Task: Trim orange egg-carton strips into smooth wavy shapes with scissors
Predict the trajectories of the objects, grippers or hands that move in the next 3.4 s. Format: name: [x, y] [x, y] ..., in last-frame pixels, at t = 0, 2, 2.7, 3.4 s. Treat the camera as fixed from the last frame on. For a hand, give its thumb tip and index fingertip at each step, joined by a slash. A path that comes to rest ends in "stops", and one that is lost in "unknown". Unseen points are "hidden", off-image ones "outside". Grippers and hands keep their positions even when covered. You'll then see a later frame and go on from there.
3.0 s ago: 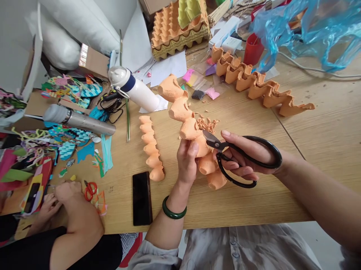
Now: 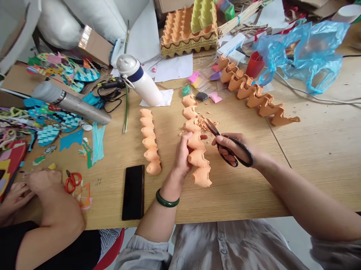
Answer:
black-handled scissors: [226, 143] [222, 146] [216, 148] [217, 148]
right hand: [213, 138]/[215, 145] [213, 146]/[214, 142] [217, 146]/[209, 138] [214, 146]/[213, 146]

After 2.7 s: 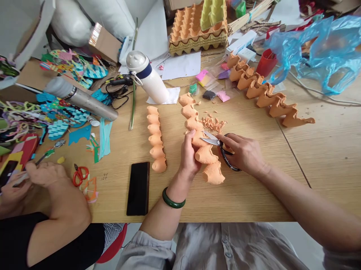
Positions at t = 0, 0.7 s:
right hand: [224, 146]/[216, 138] [221, 146]/[220, 146]

